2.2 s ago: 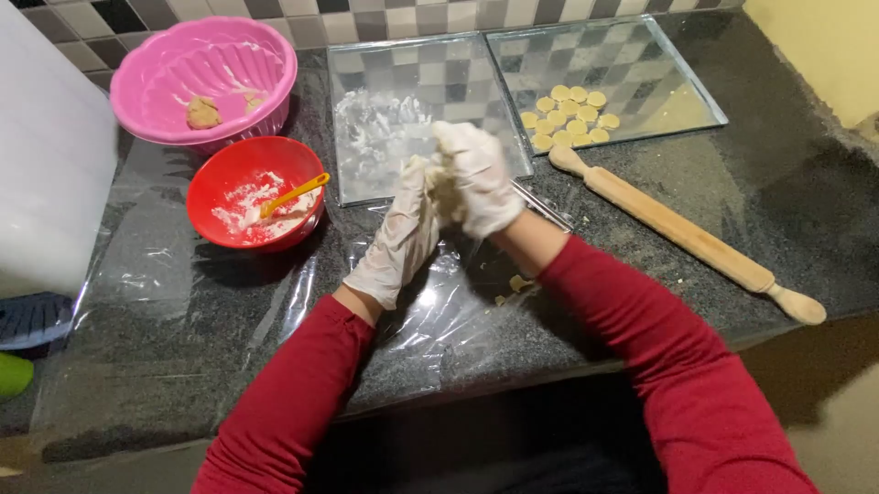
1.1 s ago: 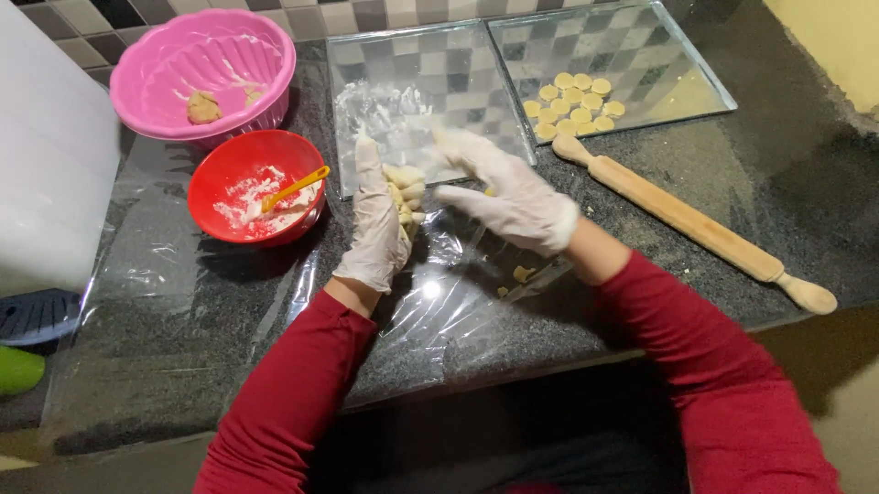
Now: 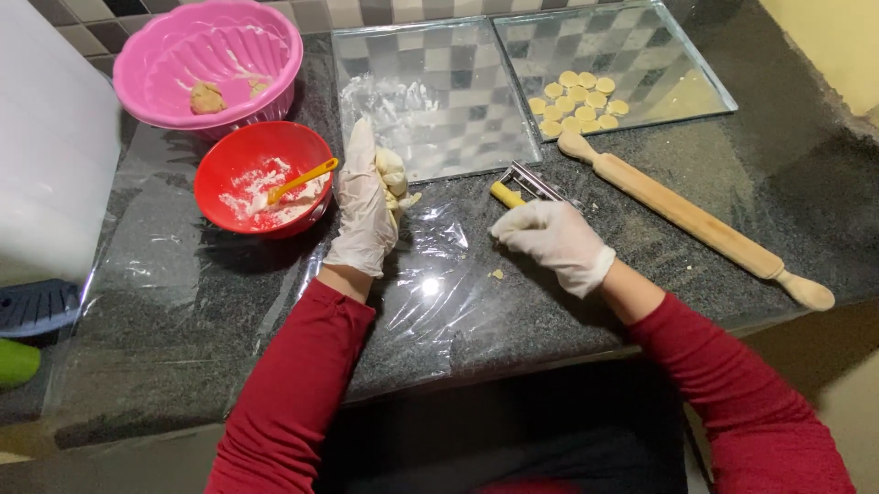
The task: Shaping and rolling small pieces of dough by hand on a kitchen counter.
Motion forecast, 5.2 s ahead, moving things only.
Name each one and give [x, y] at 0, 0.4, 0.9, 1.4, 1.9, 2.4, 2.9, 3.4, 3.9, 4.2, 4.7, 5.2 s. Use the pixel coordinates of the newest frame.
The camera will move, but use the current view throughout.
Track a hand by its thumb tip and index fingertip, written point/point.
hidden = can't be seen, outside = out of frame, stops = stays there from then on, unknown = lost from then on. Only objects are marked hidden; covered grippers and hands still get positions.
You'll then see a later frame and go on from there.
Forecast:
lump of pale yellow dough: [393, 200] [397, 202] [392, 200] [385, 189] [430, 197] [439, 188] [418, 205] [438, 213] [461, 213] [451, 196] hidden hidden
left hand: [359, 139]/[373, 172] [367, 141]/[381, 170] [359, 141]/[376, 168] [348, 137]/[376, 165] [433, 132]/[455, 153] [426, 160]/[460, 174] [405, 142]/[449, 180] [415, 155]/[460, 180] [443, 157]/[493, 181] [438, 158]/[486, 171] [439, 160]/[495, 162] [425, 172]/[499, 172]
right hand: [497, 237]/[490, 231] [490, 278]/[482, 258] [467, 233]/[458, 233] [402, 202]/[405, 201] [464, 180]/[459, 168] [428, 220]/[423, 213] [502, 283]/[504, 260] [499, 285]/[501, 279] [451, 226]/[464, 222] [442, 209]/[442, 187] [422, 250]/[418, 205] [448, 182]/[477, 205]

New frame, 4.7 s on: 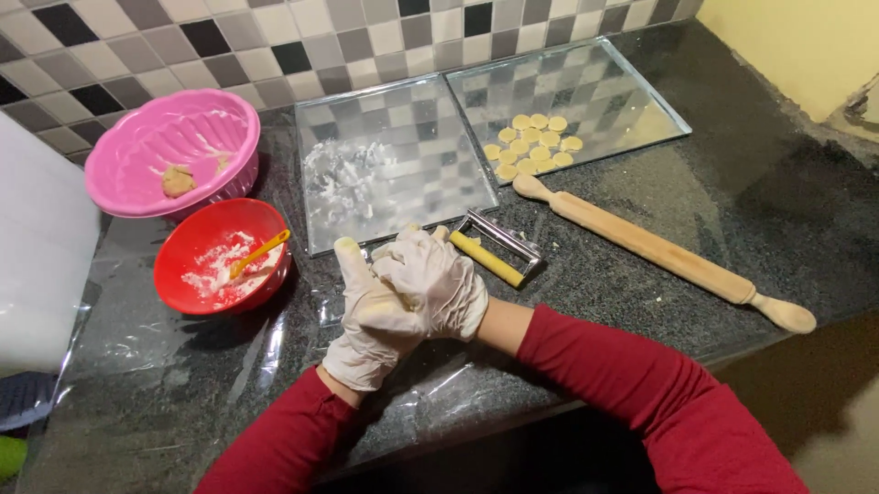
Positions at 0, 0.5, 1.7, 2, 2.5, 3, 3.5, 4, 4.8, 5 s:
lump of pale yellow dough: hidden hidden hidden hidden hidden [465, 212] [443, 208] [460, 209] [469, 194] [468, 195]
left hand: [367, 227]/[426, 222] [361, 238]/[428, 232] [366, 248]/[416, 253] [357, 257]/[432, 251] [394, 215]/[448, 218] [345, 236]/[430, 220] stops
right hand: [380, 308]/[375, 263] [391, 242]/[424, 261] [366, 322]/[358, 249] [372, 302]/[365, 243] [437, 182]/[443, 198] [453, 175]/[444, 191] [455, 194]/[442, 200] [444, 190]/[437, 188] [452, 212]/[437, 190] [455, 190]/[444, 184]

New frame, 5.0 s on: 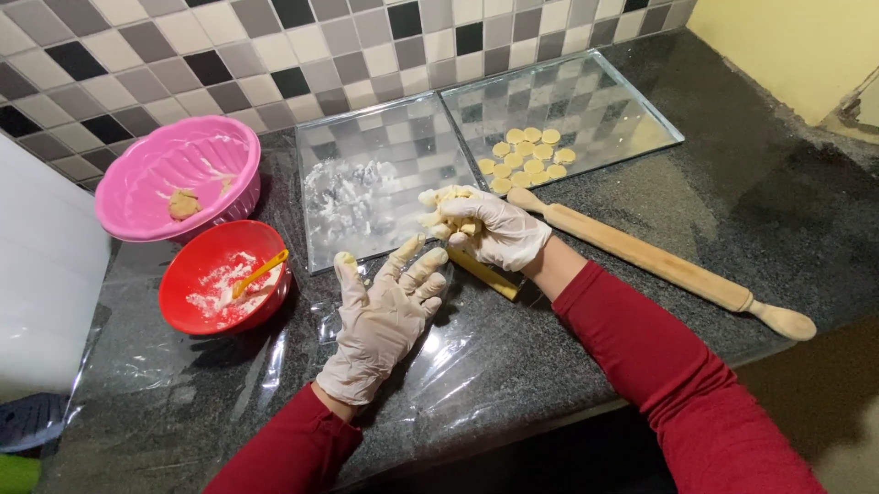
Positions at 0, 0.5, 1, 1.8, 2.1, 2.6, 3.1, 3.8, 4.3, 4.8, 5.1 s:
lump of pale yellow dough: [459, 211] [463, 219] [470, 233] [489, 215] [465, 204] [487, 212] [503, 213] [490, 187] [500, 193] [505, 192] [506, 188]
right hand: [446, 206]/[435, 201] [453, 188]/[433, 204] [448, 209]/[448, 210] [474, 156]/[481, 203] [474, 189]/[440, 182] [460, 188]/[456, 189] [464, 178]/[467, 190] [498, 146]/[478, 173] [490, 157]/[472, 175] [491, 146]/[500, 188] [506, 133]/[498, 177]

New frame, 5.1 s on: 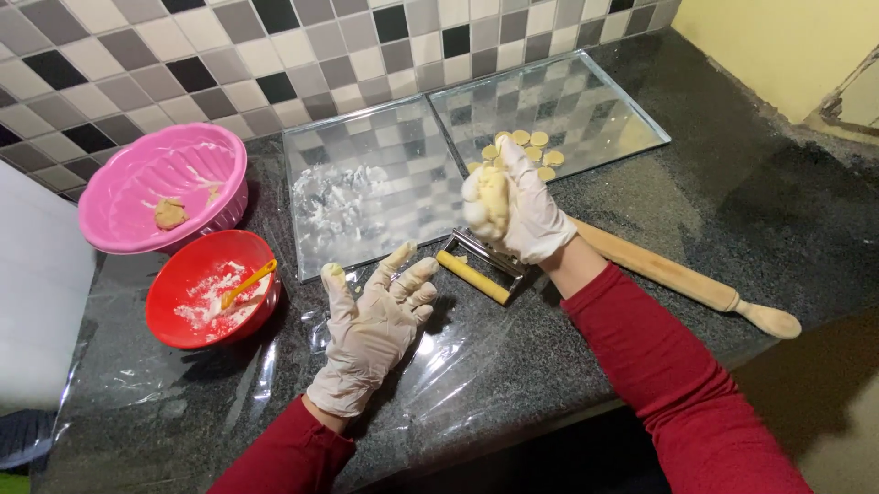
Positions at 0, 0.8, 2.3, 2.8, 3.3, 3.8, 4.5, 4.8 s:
lump of pale yellow dough: [493, 196] [479, 197] [390, 294] [377, 286] [360, 282] [356, 277] [381, 294] [397, 289]
left hand: [324, 267]/[410, 246] [324, 266]/[410, 244] [359, 261]/[412, 264] [341, 259]/[394, 254] [319, 257]/[372, 246] [315, 259]/[365, 246] [355, 266]/[396, 280] [399, 279]/[406, 269]
right hand: [491, 141]/[485, 185] [447, 206]/[439, 200] [458, 221]/[464, 213] [429, 273]/[433, 273] [412, 305]/[420, 306] [404, 298]/[408, 297] [384, 297]/[382, 297] [392, 299]/[396, 287]

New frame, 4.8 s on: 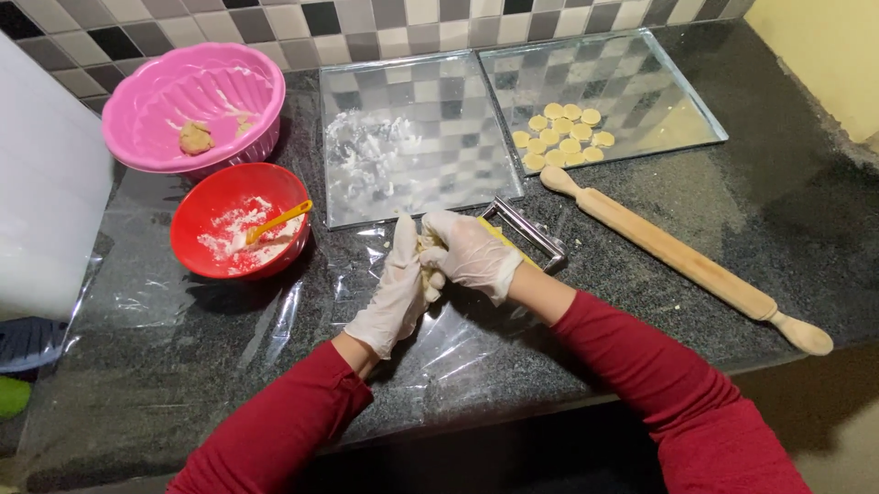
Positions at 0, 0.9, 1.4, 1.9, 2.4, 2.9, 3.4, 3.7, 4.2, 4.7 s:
lump of pale yellow dough: [427, 251] [398, 237] [409, 239] [425, 249] [430, 250] [442, 246] [420, 248] [473, 204] [485, 228] hidden
left hand: [430, 241]/[437, 233] [360, 207]/[406, 210] [373, 214]/[426, 217] [399, 217]/[446, 222] [406, 230]/[442, 265] [415, 233]/[452, 281] [396, 188]/[458, 194] [337, 211]/[443, 221] [306, 187]/[382, 187] [309, 184]/[379, 187]
right hand: [423, 260]/[428, 249] [418, 248]/[417, 228] [416, 273]/[418, 270] [427, 261]/[441, 255] [424, 269]/[438, 253] [438, 272]/[444, 260] [391, 281]/[400, 212] [438, 210]/[444, 200] [468, 170]/[465, 219] [436, 271]/[436, 267]

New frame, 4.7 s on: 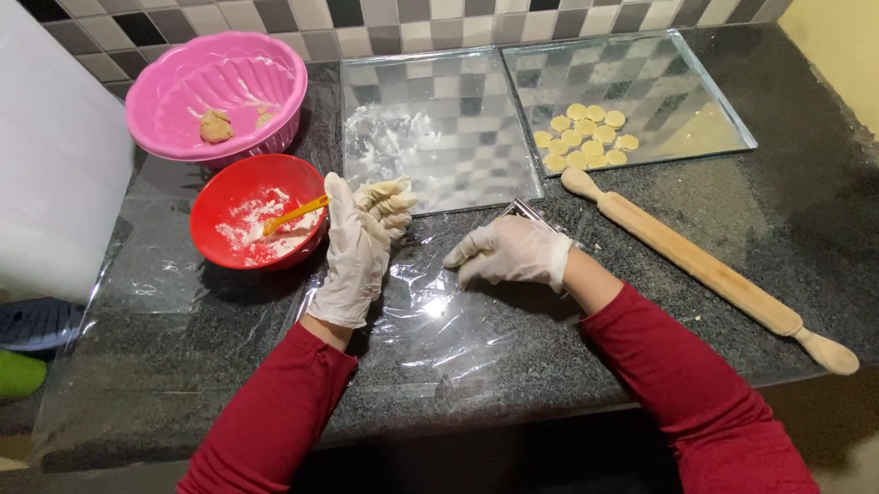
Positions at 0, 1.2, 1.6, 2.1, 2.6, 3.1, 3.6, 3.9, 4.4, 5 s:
lump of pale yellow dough: hidden [467, 242] [459, 236] [461, 246] [455, 251] [459, 237] [459, 239] [464, 253] [463, 247] [426, 255]
left hand: [328, 175]/[397, 181] [413, 188]/[440, 206] [467, 236]/[458, 229] [450, 216]/[440, 218] [440, 212]/[438, 203] [438, 224]/[433, 208] [436, 217]/[427, 210] [459, 236]/[458, 217] [448, 223]/[449, 215] [427, 211]/[442, 222]
right hand: [452, 268]/[451, 264] [440, 260]/[444, 255] [448, 228]/[453, 234] [478, 267]/[425, 224] [465, 271]/[417, 228] [460, 250]/[423, 208] [463, 253]/[429, 208] [466, 271]/[427, 210] [463, 256]/[441, 217] [435, 251]/[420, 232]

